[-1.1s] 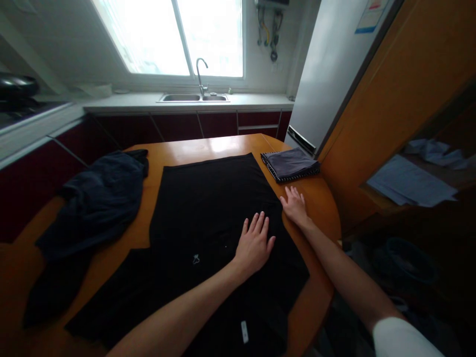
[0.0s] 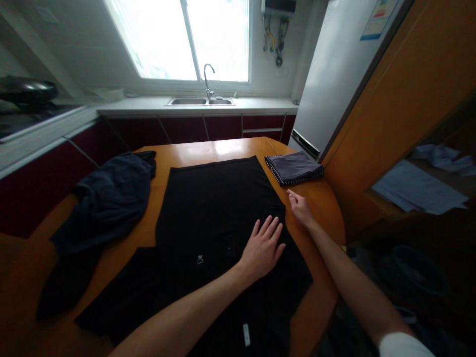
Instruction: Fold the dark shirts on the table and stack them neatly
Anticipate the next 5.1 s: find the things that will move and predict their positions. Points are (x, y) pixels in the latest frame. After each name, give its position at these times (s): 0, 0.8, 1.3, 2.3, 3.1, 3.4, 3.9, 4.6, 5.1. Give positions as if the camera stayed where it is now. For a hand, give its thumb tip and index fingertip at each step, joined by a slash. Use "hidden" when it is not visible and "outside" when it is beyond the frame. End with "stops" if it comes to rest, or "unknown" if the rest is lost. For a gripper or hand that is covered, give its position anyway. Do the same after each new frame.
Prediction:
black polo shirt: (221, 240) (221, 241) (221, 239) (222, 238) (231, 248) (231, 248) (230, 242) (225, 246) (237, 237)
left hand: (285, 245)/(284, 225) (278, 241)/(277, 226) (278, 242)/(279, 226) (280, 243)/(283, 228) (219, 237)/(223, 223) (130, 249)/(135, 235) (130, 268)/(123, 267) (129, 274)/(126, 269) (155, 234)/(157, 234)
right hand: (290, 194)/(286, 190) (287, 199)/(283, 192) (289, 198)/(283, 192) (290, 196)/(284, 190) (291, 193)/(284, 189) (267, 193)/(257, 187) (243, 226)/(236, 223) (231, 247)/(225, 245) (197, 258)/(195, 244)

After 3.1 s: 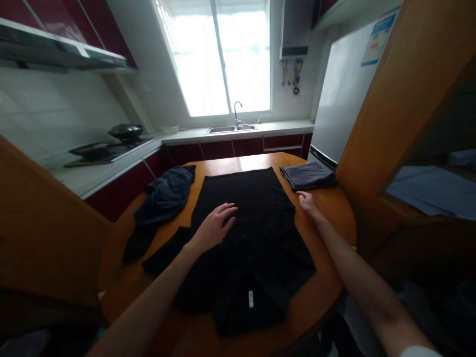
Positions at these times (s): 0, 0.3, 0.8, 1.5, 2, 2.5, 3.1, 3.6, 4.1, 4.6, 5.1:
left hand: (234, 218)/(238, 210) (178, 219)/(181, 212) (174, 239)/(169, 239) (175, 236)/(173, 236) (192, 215)/(192, 217) (196, 227)/(195, 228) (178, 215)/(186, 211) (213, 229)/(213, 216) (207, 266)/(212, 243) (197, 227)/(203, 216) (217, 230)/(220, 220)
right hand: (300, 196)/(295, 193) (275, 191)/(268, 187) (253, 213)/(249, 213) (243, 230)/(239, 230) (218, 236)/(217, 228) (219, 246)/(211, 240) (222, 238)/(215, 240) (216, 257)/(205, 243) (221, 254)/(208, 243) (220, 252)/(210, 243) (281, 202)/(277, 196)

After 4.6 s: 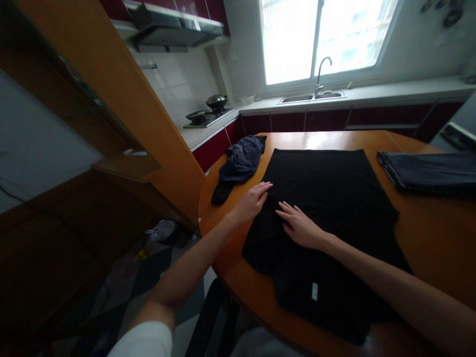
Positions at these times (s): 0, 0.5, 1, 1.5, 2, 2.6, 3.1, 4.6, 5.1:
black polo shirt: (318, 210) (311, 213) (309, 210) (308, 212) (314, 215) (319, 214) (318, 212) stops
left hand: (268, 194)/(274, 185) (283, 203)/(287, 194) (271, 192)/(275, 186) (262, 187)/(265, 184) (264, 191)/(268, 190) (244, 256)/(244, 256) (244, 265)/(250, 264) (252, 252)/(255, 248) (250, 251)/(253, 247)
right hand: (285, 225)/(275, 212) (375, 197)/(369, 188) (369, 201)/(364, 199) (376, 234)/(372, 234) (403, 295)/(405, 292) (310, 236)/(303, 234) (293, 229)/(289, 231) (420, 304)/(419, 302) (444, 317)/(439, 320)

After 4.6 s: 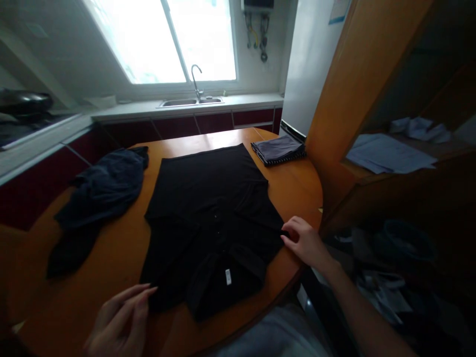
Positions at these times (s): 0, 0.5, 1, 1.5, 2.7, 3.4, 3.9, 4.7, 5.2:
black polo shirt: (213, 206) (212, 207) (213, 209) (215, 215) (221, 213) stops
left hand: (145, 303)/(153, 293) (143, 303)/(152, 293) (151, 270)/(158, 255) (163, 219)/(166, 206) (177, 213)/(177, 202) (161, 213)/(155, 207) (186, 216)/(180, 206) (162, 212)/(161, 202) (139, 221)/(142, 218)
right hand: (285, 234)/(284, 234) (295, 234)/(293, 237) (263, 209)/(258, 195) (250, 192)/(252, 181) (246, 195)/(248, 184) (258, 184)/(264, 178) (255, 183)/(258, 176) (287, 168)/(283, 161) (275, 176)/(271, 173)

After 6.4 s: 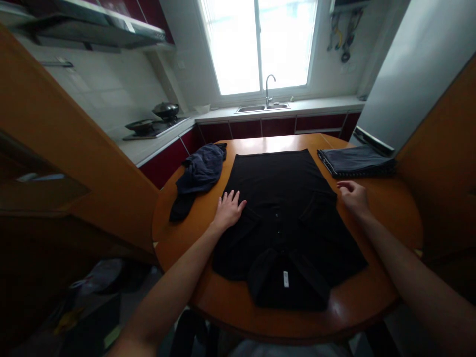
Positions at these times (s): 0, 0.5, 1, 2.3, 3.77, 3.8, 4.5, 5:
left hand: (245, 202)/(239, 192) (243, 200)/(238, 192) (243, 200)/(238, 192) (254, 206)/(245, 193) (255, 208)/(253, 196) (255, 208)/(253, 196) (253, 205)/(250, 195) (259, 211)/(255, 198)
right hand: (341, 187)/(336, 185) (340, 188)/(335, 184) (340, 188)/(335, 185) (313, 198)/(318, 188) stops

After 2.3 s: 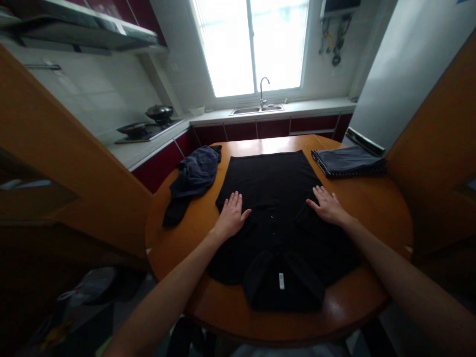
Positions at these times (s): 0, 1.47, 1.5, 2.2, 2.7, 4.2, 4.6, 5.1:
left hand: (249, 209)/(241, 196) (250, 210)/(249, 198) (250, 210)/(249, 198) (248, 207)/(245, 198) (255, 214)/(251, 200) (255, 322)/(264, 270) (247, 305)/(265, 273) (246, 303)/(267, 270)
right hand: (308, 199)/(313, 188) (308, 199)/(312, 189) (308, 199)/(312, 189) (308, 200)/(312, 189) (308, 200)/(313, 189) (310, 203)/(308, 189) (326, 322)/(301, 270) (320, 298)/(300, 281)

